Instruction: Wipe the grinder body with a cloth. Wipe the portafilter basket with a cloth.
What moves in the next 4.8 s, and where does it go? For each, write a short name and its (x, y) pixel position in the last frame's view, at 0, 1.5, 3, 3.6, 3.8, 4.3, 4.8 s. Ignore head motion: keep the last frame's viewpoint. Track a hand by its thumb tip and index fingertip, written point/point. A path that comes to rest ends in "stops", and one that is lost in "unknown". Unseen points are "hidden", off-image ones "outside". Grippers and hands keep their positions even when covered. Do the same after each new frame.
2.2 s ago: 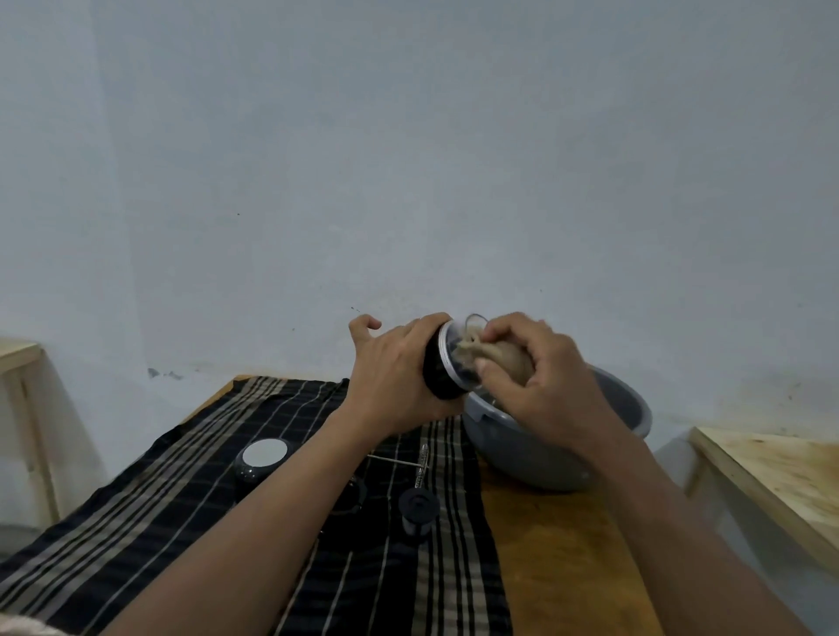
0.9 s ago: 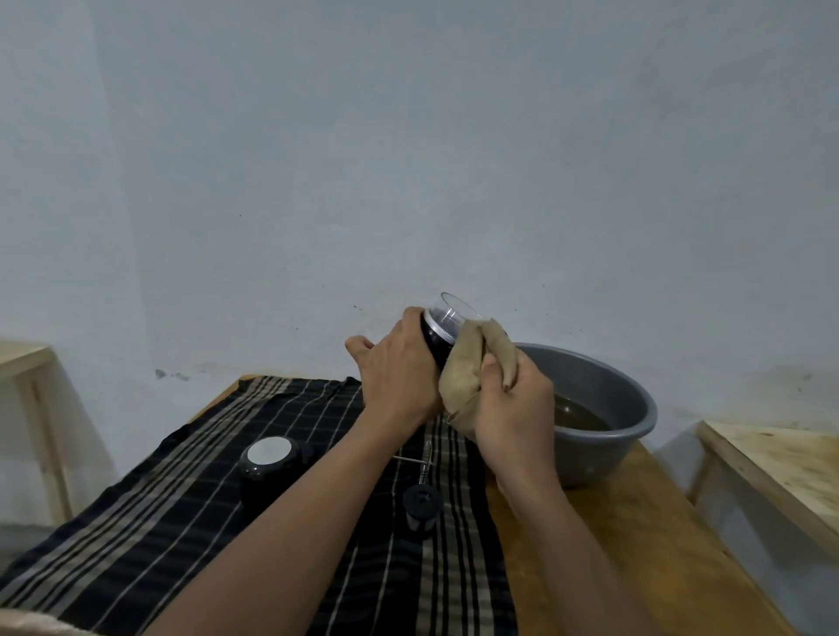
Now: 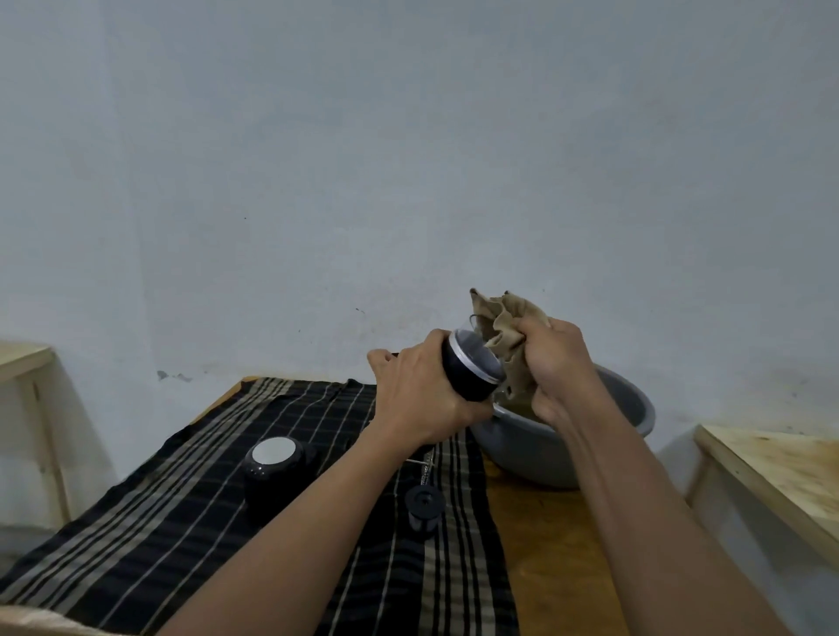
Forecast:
beige wiping cloth: (506, 338) (260, 373) (372, 375) (337, 324) (347, 339) (385, 333) (354, 376)
black grinder body with clear top: (464, 367) (188, 389) (189, 410) stops
smoky translucent cup with white base: (277, 475) (277, 475) (275, 414) (289, 341) (310, 334) (339, 311) (294, 313)
left hand: (499, 393)/(458, 346) (241, 384)/(202, 353) (243, 370)/(248, 387) (245, 309)/(292, 327) (275, 278)/(287, 302) (316, 269)/(342, 295) (274, 258)/(290, 281)
right hand: (510, 327)/(489, 319) (272, 346)/(251, 364) (396, 346)/(388, 346) (260, 440)/(312, 372) (239, 441)/(248, 340) (272, 376)/(290, 313) (354, 353)/(342, 340)

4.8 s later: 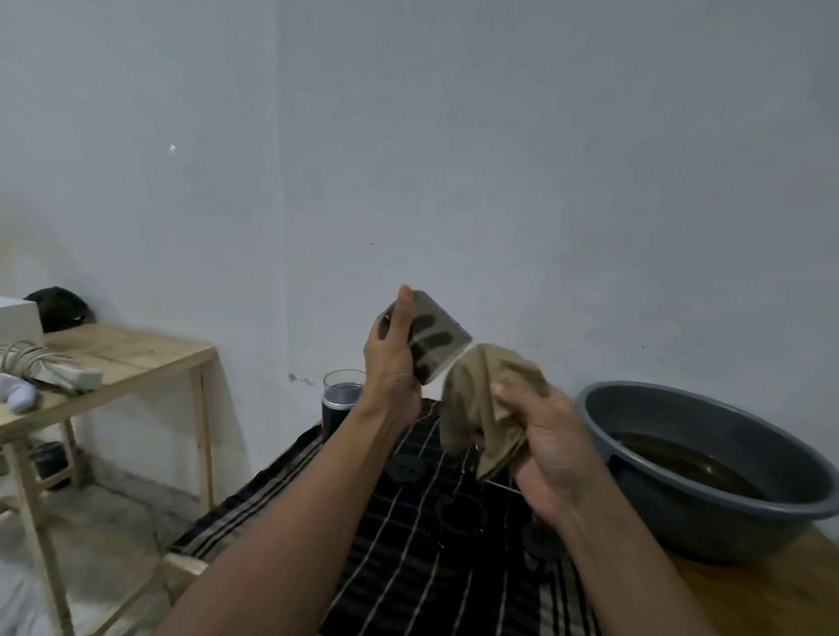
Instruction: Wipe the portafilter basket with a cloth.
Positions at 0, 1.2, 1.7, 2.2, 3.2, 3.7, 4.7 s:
beige wiping cloth: (485, 401) (496, 396) (539, 365) (526, 377) (515, 357) (486, 385) (384, 393)
smoky translucent cup with white base: (430, 336) (471, 401) (503, 392) (499, 402) (493, 398) (458, 368) (331, 395)
left hand: (419, 285)/(422, 304) (497, 320)/(536, 381) (557, 349)/(546, 365) (534, 351)/(533, 390) (539, 367)/(471, 320) (477, 336)/(480, 349) (343, 394)/(316, 374)
right hand: (486, 378)/(474, 365) (491, 330)/(469, 350) (580, 316)/(528, 331) (544, 317)/(504, 356) (524, 335)/(482, 348) (504, 336)/(463, 354) (364, 377)/(365, 389)

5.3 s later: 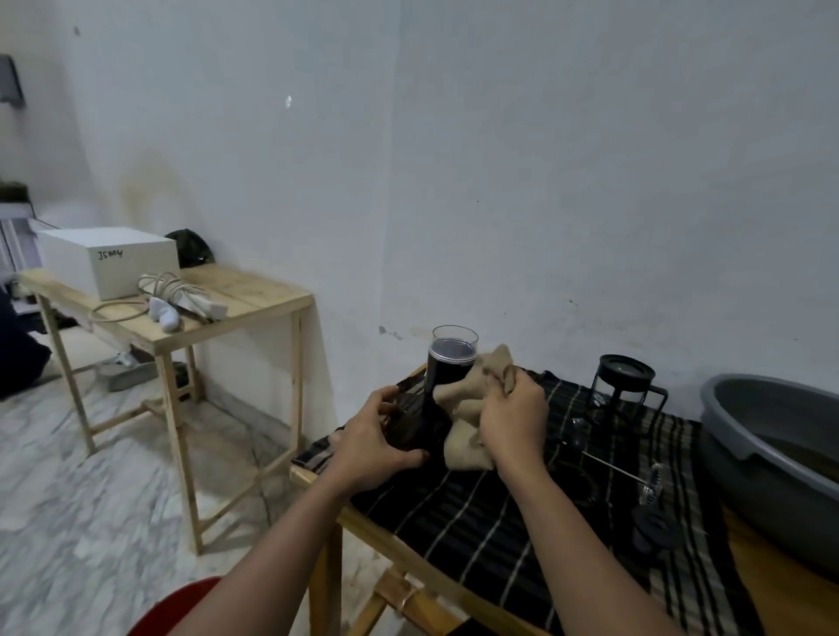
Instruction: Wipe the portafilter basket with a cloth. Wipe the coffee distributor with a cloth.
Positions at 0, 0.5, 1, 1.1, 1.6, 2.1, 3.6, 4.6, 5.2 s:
beige wiping cloth: (471, 407) (443, 443) (502, 398) (548, 384) (643, 425) (652, 393) (584, 340) (595, 336) (612, 353)
flat round black lid: (503, 431) (503, 431) (503, 431) (503, 431) (520, 422) (541, 412) hidden hidden (555, 365)
left hand: (430, 458)/(402, 391) (426, 464)/(399, 408) (440, 396)/(414, 349) (489, 370)/(478, 346) (508, 432)/(503, 424) (544, 388)/(530, 412) (536, 309)/(588, 345) (578, 325)/(604, 319) (519, 312)/(565, 351)
right hand: (494, 368)/(483, 380) (445, 408)/(440, 427) (520, 361)/(513, 369) (570, 343)/(563, 351) (659, 382)/(650, 390) (682, 351)/(669, 360) (560, 351)/(533, 346) (580, 332)/(563, 313) (627, 325)/(598, 341)

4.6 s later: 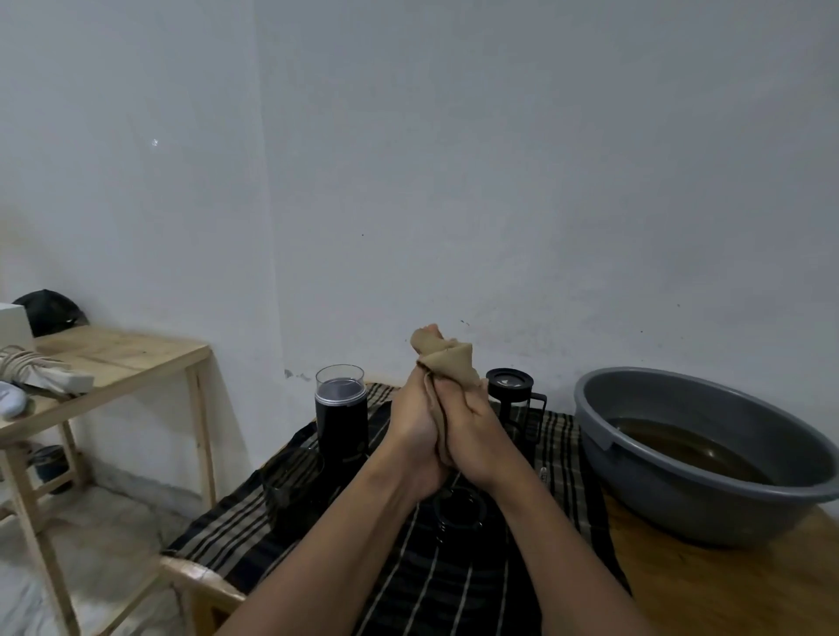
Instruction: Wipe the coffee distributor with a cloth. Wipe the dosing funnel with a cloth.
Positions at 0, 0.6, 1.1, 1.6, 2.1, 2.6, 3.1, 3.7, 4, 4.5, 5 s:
beige wiping cloth: (444, 365) (473, 375) (427, 385) (393, 386) (395, 377) (377, 416) (377, 421) (394, 413) (511, 394) (540, 426) (470, 462)
flat round black lid: hidden (424, 395) (386, 381) (353, 369) (323, 358) (339, 362) (334, 372) stops
glossy black ring-shaped funnel: (461, 517) (461, 517) (461, 517) (461, 517) (461, 517) (461, 517) (461, 517) (461, 517) (461, 517) (444, 484) (436, 432)
left hand: (437, 353)/(462, 344) (384, 348)/(436, 378) (389, 342)/(440, 373) (378, 353)/(413, 377) (315, 354)/(317, 336) (334, 352)/(334, 343) (334, 364)/(338, 358) (328, 357)/(330, 374) (421, 416)/(409, 390) (474, 526)/(447, 471) (442, 451)/(451, 411)
right hand: (433, 362)/(411, 348) (482, 347)/(461, 365) (416, 391)/(411, 387) (390, 372)/(404, 391) (388, 356)/(383, 325) (361, 392)/(350, 360) (372, 398)/(345, 364) (391, 387)/(370, 365) (518, 347)/(519, 356) (586, 387)/(550, 381) (462, 414)/(435, 430)

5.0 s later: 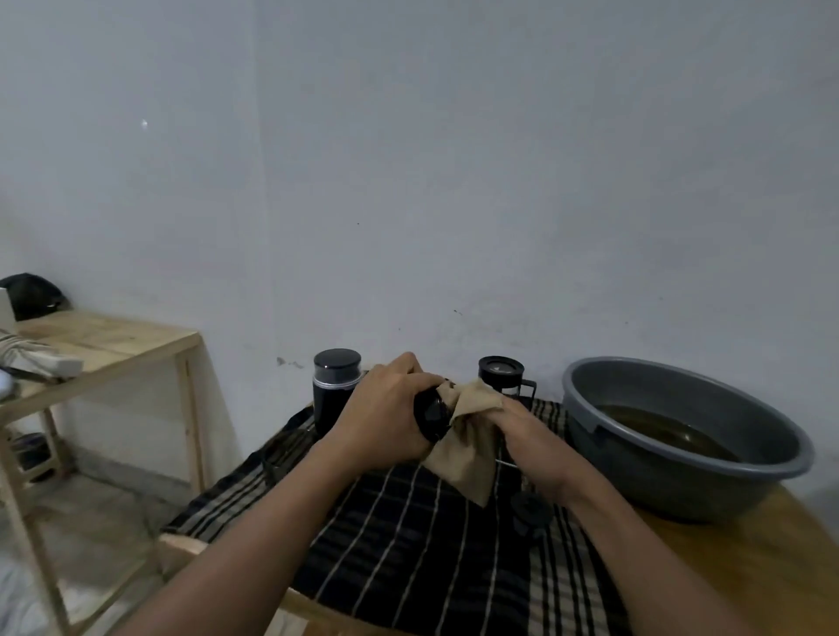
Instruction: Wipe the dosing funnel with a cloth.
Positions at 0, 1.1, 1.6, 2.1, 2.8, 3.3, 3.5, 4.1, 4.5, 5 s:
beige wiping cloth: (467, 438) (470, 423) (471, 404) (489, 427) (500, 451) (521, 355) (505, 346) (472, 338) (471, 373) (475, 369)
glossy black ring-shaped funnel: (433, 413) (443, 392) (439, 401) (463, 419) (465, 412) (465, 367) (469, 368) (453, 370) (437, 373) (453, 387)
left hand: (438, 431)/(447, 393) (458, 428)/(460, 354) (464, 427)/(456, 362) (465, 440)/(478, 377) (470, 388)/(482, 365) (480, 349)/(460, 344) (461, 344)/(484, 367) (437, 348)/(455, 359) (425, 344)/(442, 342) (446, 334)/(481, 354)
right hand: (460, 394)/(434, 408) (481, 414)/(450, 384) (460, 424)/(445, 382) (473, 443)/(471, 424) (478, 403)/(456, 397) (528, 350)/(528, 307) (482, 353)/(484, 324) (477, 340)/(466, 324) (472, 367)/(478, 347) (467, 373)/(468, 343)

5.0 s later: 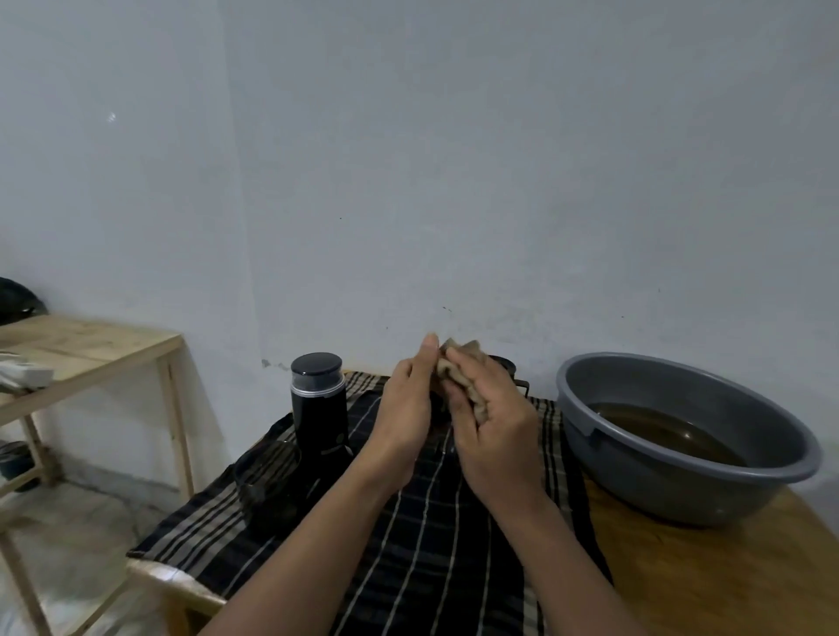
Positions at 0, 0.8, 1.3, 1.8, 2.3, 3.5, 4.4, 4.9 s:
beige wiping cloth: (460, 375) (471, 405) (496, 425) (502, 420) (490, 371) (458, 467) (469, 460) (460, 418)
glossy black ring-shaped funnel: (438, 393) (425, 363) (464, 403) (469, 381) (455, 397) (425, 378) (454, 440) (420, 404)
left hand: (428, 337)/(467, 357) (394, 328)/(402, 342) (452, 370)/(454, 367) (461, 339)/(447, 349) (434, 348)/(463, 367) (428, 351)/(435, 366) (457, 450)/(473, 407) (452, 423)/(434, 376)
right hand: (451, 380)/(452, 347) (495, 365)/(469, 377) (477, 356)/(463, 365) (509, 370)/(498, 363) (483, 354)/(476, 348) (442, 419)/(438, 445) (454, 506)/(441, 470) (455, 407)/(427, 395)

